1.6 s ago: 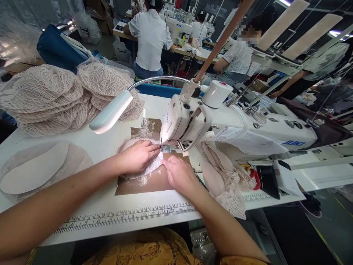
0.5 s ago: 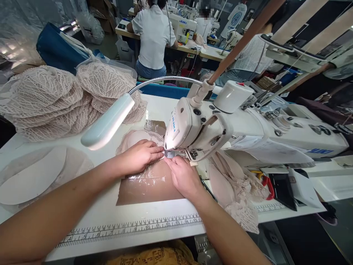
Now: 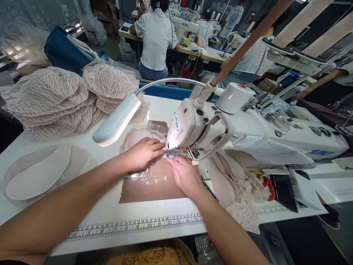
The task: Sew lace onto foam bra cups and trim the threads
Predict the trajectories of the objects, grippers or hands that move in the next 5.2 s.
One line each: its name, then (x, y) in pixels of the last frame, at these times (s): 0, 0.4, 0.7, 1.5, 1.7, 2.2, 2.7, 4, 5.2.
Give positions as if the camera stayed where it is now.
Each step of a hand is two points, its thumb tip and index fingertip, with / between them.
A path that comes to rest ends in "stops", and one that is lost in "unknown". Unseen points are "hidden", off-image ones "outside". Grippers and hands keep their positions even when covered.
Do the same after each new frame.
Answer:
foam bra cup with pale pink lace: (143, 147) (144, 162) (145, 175) (146, 173) (145, 173) (145, 173) (145, 167) (146, 156) (146, 155)

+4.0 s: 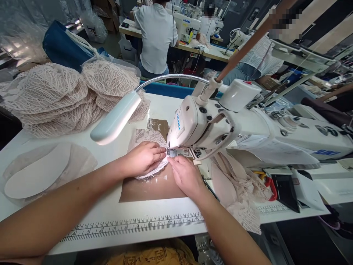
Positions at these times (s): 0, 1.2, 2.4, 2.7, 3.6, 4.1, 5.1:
foam bra cup with pale pink lace: (147, 155) (146, 154) (144, 151) (143, 152) (141, 151) (140, 147) (128, 138)
left hand: (162, 161)/(168, 156) (163, 171)/(169, 164) (164, 168)/(166, 158) (165, 169)/(168, 160) (164, 175)/(167, 171) (160, 162)/(165, 160) (144, 146)/(151, 139)

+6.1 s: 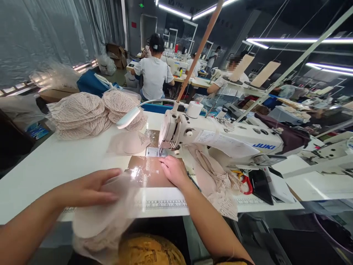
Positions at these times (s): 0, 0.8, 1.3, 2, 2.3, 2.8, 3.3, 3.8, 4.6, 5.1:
foam bra cup with pale pink lace: hidden (145, 178) (144, 195) (149, 187) (147, 184) (146, 179) (143, 173) (143, 172) (141, 168) (141, 168)
right hand: (164, 164)/(158, 162) (157, 173)/(157, 178) (167, 161)/(167, 172) (160, 167)/(160, 168) (160, 165)/(159, 164) (161, 163)/(160, 159) (163, 162)/(160, 158) (168, 162)/(160, 161) stops

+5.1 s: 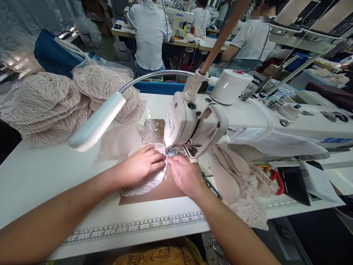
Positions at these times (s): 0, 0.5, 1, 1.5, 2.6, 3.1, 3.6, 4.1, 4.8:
foam bra cup with pale pink lace: (143, 169) (144, 168) (145, 163) (144, 157) (145, 156) (144, 156) (144, 155) (146, 156) (147, 153)
left hand: (156, 167)/(167, 165) (157, 166)/(169, 160) (158, 164)/(169, 159) (158, 164)/(166, 154) (147, 164)/(140, 169) (145, 165)/(141, 169) (144, 188)/(155, 185) (158, 172)/(166, 165) (160, 171)/(165, 160)
right hand: (176, 166)/(166, 160) (174, 165)/(166, 158) (174, 165)/(166, 160) (173, 164)/(165, 157) (168, 177)/(158, 177) (168, 174)/(156, 170) (172, 170)/(162, 166) (175, 170)/(165, 166) (175, 166)/(167, 159)

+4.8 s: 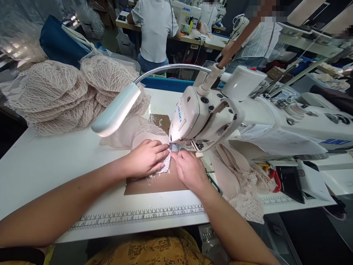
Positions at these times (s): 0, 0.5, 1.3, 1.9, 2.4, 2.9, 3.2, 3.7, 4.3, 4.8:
left hand: (164, 164)/(169, 154) (161, 168)/(167, 165) (160, 169)/(168, 169) (160, 171)/(169, 172) (163, 163)/(171, 157) (163, 159)/(171, 154) (164, 162)/(172, 155) (163, 159)/(171, 154) (163, 160)/(172, 156) (164, 155)/(171, 151)
right hand: (179, 161)/(170, 153) (177, 169)/(167, 169) (179, 170)/(169, 171) (180, 169)/(169, 169) (178, 171)/(168, 171) (178, 169)/(168, 167) (178, 165)/(168, 163) (179, 161)/(170, 155) stops

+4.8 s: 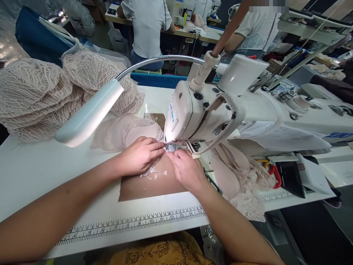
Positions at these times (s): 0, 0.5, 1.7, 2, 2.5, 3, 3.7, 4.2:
foam bra cup with pale pink lace: (142, 143) (141, 143) (145, 161) (145, 160) (146, 158) (146, 157) (146, 150) (144, 148)
left hand: (159, 156)/(167, 152) (158, 156)/(162, 145) (165, 166)/(169, 157) (165, 166)/(169, 156) (163, 168)/(167, 159) (164, 166)/(168, 156) (162, 162)/(167, 153) (160, 161)/(167, 155)
right hand: (176, 160)/(166, 154) (176, 160)/(166, 153) (176, 162)/(168, 158) (177, 163)/(169, 161) (178, 175)/(168, 173) (176, 174)/(168, 173) (175, 169)/(166, 162) (175, 168)/(166, 160)

